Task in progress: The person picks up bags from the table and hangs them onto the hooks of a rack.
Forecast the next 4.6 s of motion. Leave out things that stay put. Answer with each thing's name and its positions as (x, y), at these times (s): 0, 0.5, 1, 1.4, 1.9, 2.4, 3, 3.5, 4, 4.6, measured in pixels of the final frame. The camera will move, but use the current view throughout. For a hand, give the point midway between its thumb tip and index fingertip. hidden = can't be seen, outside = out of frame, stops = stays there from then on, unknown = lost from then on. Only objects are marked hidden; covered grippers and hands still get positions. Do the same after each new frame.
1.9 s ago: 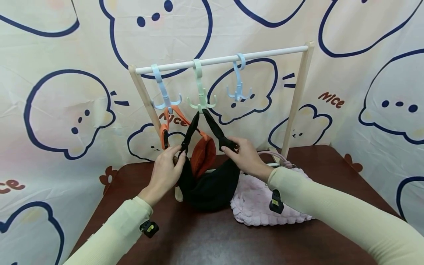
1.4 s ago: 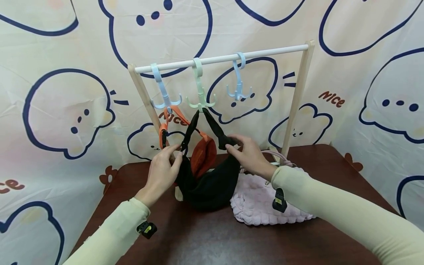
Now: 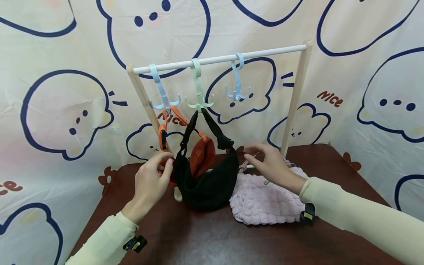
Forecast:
left hand: (168, 158) (174, 164) (183, 172) (194, 179) (206, 186) (216, 188) (230, 186) (238, 182) (242, 179) (241, 172)
right hand: (241, 153) (249, 159) (250, 169) (256, 172) (266, 175) (271, 176) (278, 173) (279, 172) (280, 168) (281, 166)

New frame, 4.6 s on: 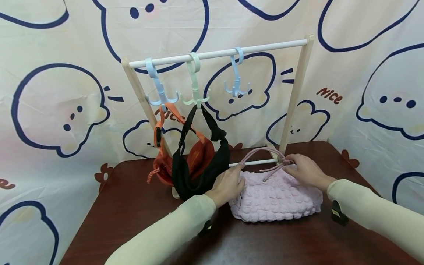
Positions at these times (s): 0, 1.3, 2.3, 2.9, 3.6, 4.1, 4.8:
pink quilted handbag: (274, 194) (273, 194) (273, 194) (275, 197) (279, 211) (281, 221) (281, 236)
left hand: (239, 170) (236, 168) (236, 168) (238, 168) (238, 179) (237, 188) (231, 198)
right hand: (280, 163) (278, 162) (279, 163) (281, 165) (283, 175) (284, 181) (286, 197)

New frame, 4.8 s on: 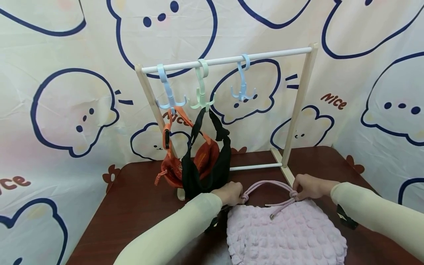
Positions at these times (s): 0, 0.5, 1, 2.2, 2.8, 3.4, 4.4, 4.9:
left hand: (236, 200) (235, 207) (235, 211) stops

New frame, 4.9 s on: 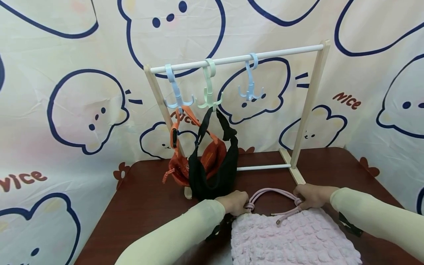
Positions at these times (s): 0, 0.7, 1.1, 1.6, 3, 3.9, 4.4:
pink quilted handbag: (293, 242) (294, 243) (294, 243) (295, 243) (292, 238) (290, 234) (290, 229)
left hand: (242, 211) (243, 213) (244, 213) (243, 212) (243, 200) (243, 192) (245, 186)
right hand: (294, 207) (294, 207) (294, 207) (295, 208) (293, 196) (295, 189) (296, 184)

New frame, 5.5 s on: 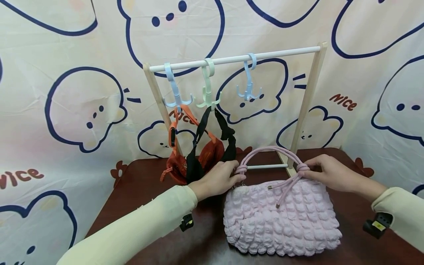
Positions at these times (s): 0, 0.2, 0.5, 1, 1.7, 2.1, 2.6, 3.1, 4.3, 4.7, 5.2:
pink quilted handbag: (282, 219) (282, 216) (280, 210) (276, 201) (272, 192) (272, 190) (270, 189) (270, 186) (265, 177) (264, 174) (263, 169)
left hand: (239, 176) (239, 175) (238, 172) (237, 167) (237, 161) (237, 160) (235, 159) (234, 156) (231, 143) (230, 140) (228, 134)
right hand: (294, 173) (295, 172) (296, 169) (296, 162) (296, 159) (295, 159) (295, 158) (295, 155) (292, 145) (290, 139) (288, 133)

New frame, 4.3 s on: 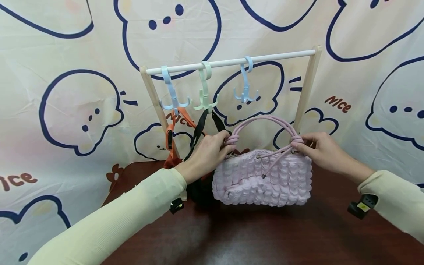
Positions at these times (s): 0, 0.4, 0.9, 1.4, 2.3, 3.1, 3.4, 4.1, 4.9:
pink quilted handbag: (262, 179) (262, 176) (261, 171) (258, 167) (253, 162) (250, 166) (249, 168) (251, 173) (251, 174)
left hand: (228, 145) (227, 142) (225, 136) (223, 131) (221, 121) (219, 121) (219, 124) (221, 132) (223, 135)
right hand: (289, 147) (286, 141) (284, 135) (281, 129) (271, 123) (267, 125) (266, 128) (265, 134) (263, 136)

